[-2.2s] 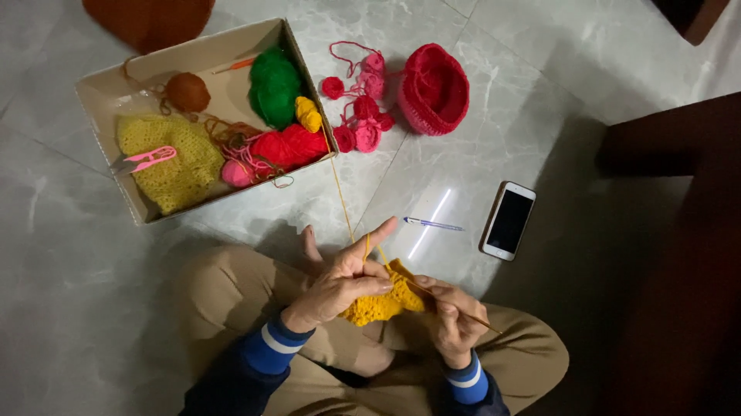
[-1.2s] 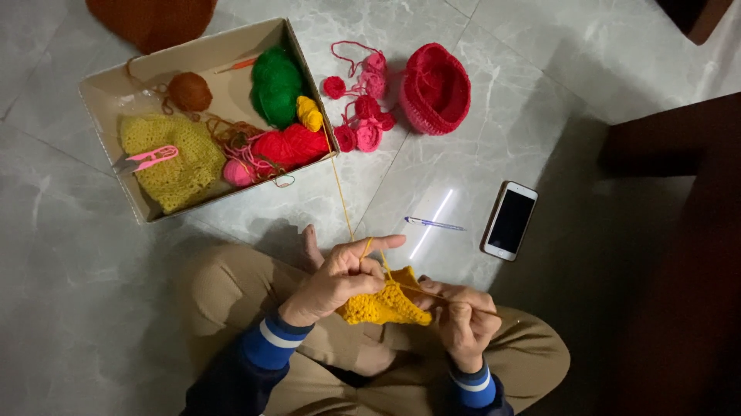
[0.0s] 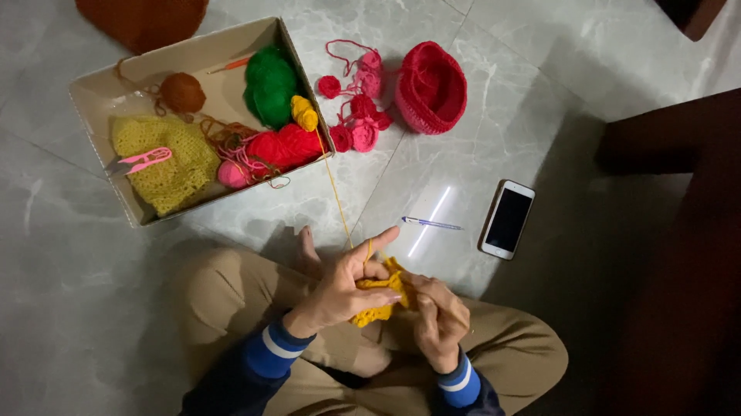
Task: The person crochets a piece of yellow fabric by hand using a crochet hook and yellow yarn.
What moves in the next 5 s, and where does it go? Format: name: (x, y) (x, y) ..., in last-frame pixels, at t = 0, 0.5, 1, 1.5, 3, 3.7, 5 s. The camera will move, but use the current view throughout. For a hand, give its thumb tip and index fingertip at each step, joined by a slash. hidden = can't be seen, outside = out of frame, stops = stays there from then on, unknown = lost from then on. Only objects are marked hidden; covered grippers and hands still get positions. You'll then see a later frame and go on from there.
gold crochet hook: (431, 303) (447, 288) (457, 286) (427, 303) (445, 275) (414, 313) (409, 307)
left hand: (393, 301)/(396, 231) (385, 291)/(395, 229) (380, 283)/(390, 235) (385, 291)/(390, 227) (380, 289)/(387, 223) (381, 286)/(375, 213) (386, 290)/(380, 221)
right hand: (421, 294)/(415, 284) (445, 282)/(437, 282) (453, 282)/(442, 281) (410, 305)/(404, 288) (462, 269)/(448, 273) (399, 302)/(399, 287) (390, 294)/(393, 282)

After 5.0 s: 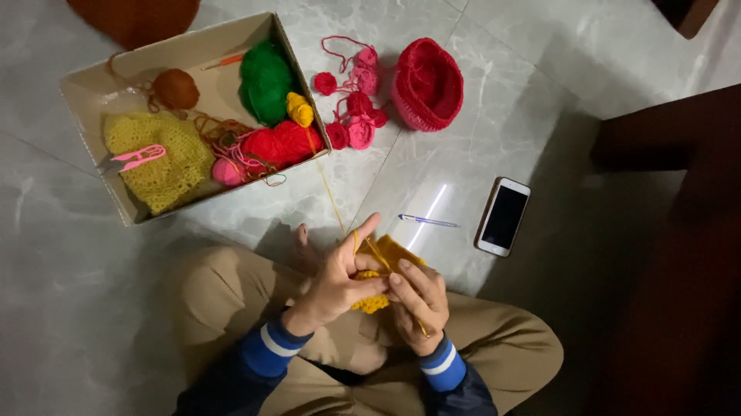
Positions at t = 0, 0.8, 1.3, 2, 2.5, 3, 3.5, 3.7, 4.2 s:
gold crochet hook: (408, 303) (446, 281) (433, 275) (427, 299) (438, 299) (447, 304) (444, 298) (448, 283) (453, 282)
left hand: (384, 286)/(378, 217) (382, 281)/(388, 231) (389, 284)/(379, 214) (383, 278)/(382, 215) (380, 274)/(383, 219) (373, 275)/(386, 229) (374, 271)/(380, 217) (380, 280)/(388, 223) (386, 287)/(382, 213)
right hand: (388, 290)/(391, 278) (446, 279)/(436, 277) (432, 273)/(423, 267) (417, 294)/(414, 282) (436, 296)/(427, 287) (442, 301)/(427, 297) (447, 296)/(429, 298) (452, 280)/(441, 276) (459, 280)/(448, 275)

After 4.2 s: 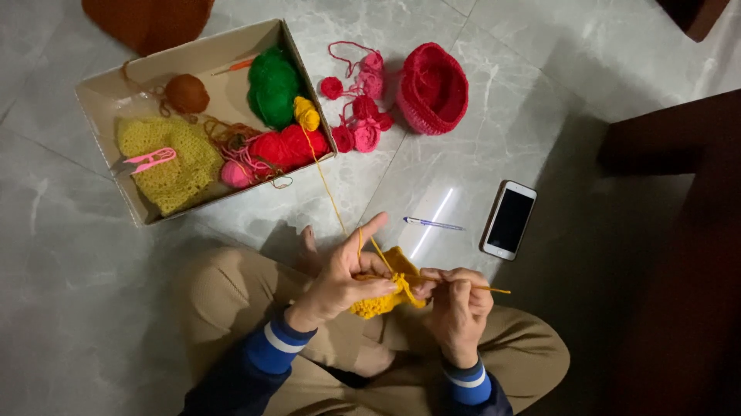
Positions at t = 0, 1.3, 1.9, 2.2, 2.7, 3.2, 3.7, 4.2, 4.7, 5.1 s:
yellow crocheted fabric piece: (386, 295) (382, 294) (384, 301) (386, 309) (383, 275) (383, 297) (387, 290) (397, 296) stops
gold crochet hook: (456, 284) (431, 271) (450, 281) (454, 291) (436, 283) (439, 288) (441, 282) (438, 269) (448, 273) (445, 273)
left hand: (389, 289)/(385, 216) (394, 284)/(390, 218) (386, 291)/(393, 221) (374, 295)/(406, 236) (396, 281)/(378, 218) (400, 295)/(388, 217) (398, 297)/(402, 226) (386, 287)/(395, 231) (388, 291)/(397, 235) (391, 298)/(393, 228)
right hand: (462, 283)/(451, 277) (450, 267)/(435, 263) (460, 280)/(446, 276) (460, 288)/(449, 290) (430, 278)/(423, 271) (429, 280)/(421, 273) (433, 278)/(424, 270) (454, 265)/(439, 261) (463, 267)/(450, 268) (452, 270)/(438, 268)

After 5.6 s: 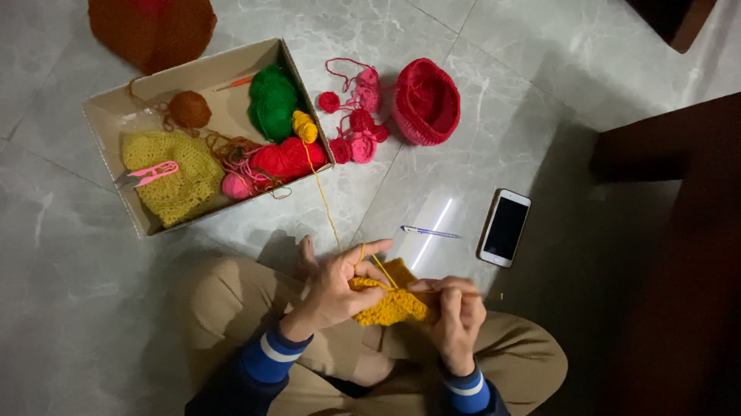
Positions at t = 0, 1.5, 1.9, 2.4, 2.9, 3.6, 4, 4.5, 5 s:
yellow crocheted fabric piece: (393, 304) (380, 287) (377, 299) (383, 303) (381, 286) (385, 302) (387, 307) (386, 313) (388, 317)
gold crochet hook: (450, 292) (413, 306) (429, 310) (445, 307) (421, 303) (441, 312) (452, 306) stops
left hand: (381, 289)/(392, 246) (391, 299)/(386, 233) (388, 293)/(387, 231) (377, 286)/(390, 248) (392, 300)/(387, 234) (381, 290)/(388, 235) (374, 294)/(390, 250) (376, 309)/(396, 247) (371, 309)/(397, 260)
right hand: (453, 287)/(438, 288) (396, 297)/(394, 282) (415, 305)/(412, 296) (439, 305)/(433, 302) (404, 299)/(403, 288) (434, 307)/(431, 298) (452, 302)/(444, 295) (446, 307)/(439, 298) (451, 301)/(442, 299)

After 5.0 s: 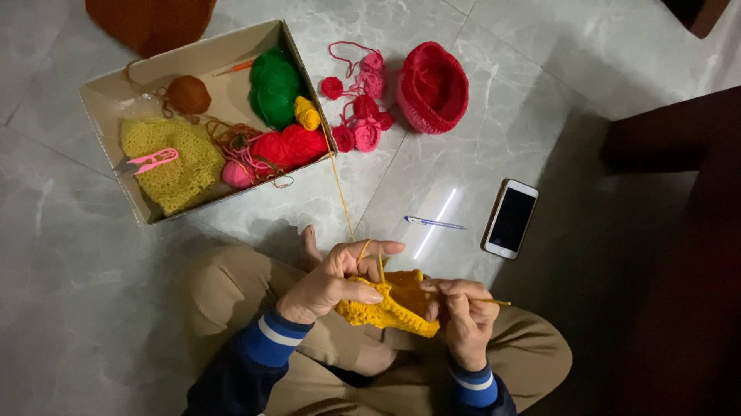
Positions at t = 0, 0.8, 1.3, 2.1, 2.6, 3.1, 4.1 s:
yellow crocheted fabric piece: (391, 307) (389, 302) (390, 295) (390, 309) (389, 309) (392, 298) (388, 273)
gold crochet hook: (452, 295) (434, 278) (438, 279) (451, 299) (451, 307) (437, 273) (417, 302)
left hand: (373, 299)/(400, 250) (388, 289)/(395, 233) (388, 286)/(395, 230) (369, 300)/(403, 256) (370, 294)/(399, 257) (392, 291)/(398, 236) (392, 285)/(384, 219)
right hand: (455, 292)/(446, 289) (447, 277)/(438, 271) (455, 275)/(442, 270) (453, 301)/(444, 299) (443, 308)/(439, 305) (452, 268)/(440, 265) (399, 288)/(402, 276)

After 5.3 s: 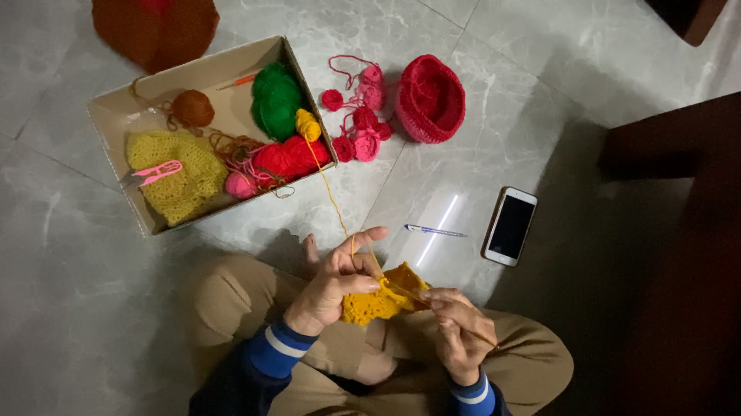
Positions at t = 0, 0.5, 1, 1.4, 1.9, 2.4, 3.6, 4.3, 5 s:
gold crochet hook: (447, 315) (437, 303) (447, 286) (448, 283) (436, 304) (440, 312) (443, 314) (440, 307) (415, 316)
left hand: (371, 286)/(384, 233) (391, 303)/(390, 233) (387, 292)/(393, 237) (384, 290)/(391, 244) (386, 281)/(384, 248) (389, 293)/(388, 228) (387, 288)/(386, 229) (376, 280)/(384, 248) (392, 294)/(381, 225)
right hand: (439, 320)/(435, 312) (428, 297)/(421, 291) (450, 284)/(441, 278) (456, 279)/(445, 279) (426, 309)/(431, 304) (430, 307)/(424, 302) (433, 305)/(418, 292) (437, 305)/(429, 296) (398, 303)/(398, 288)

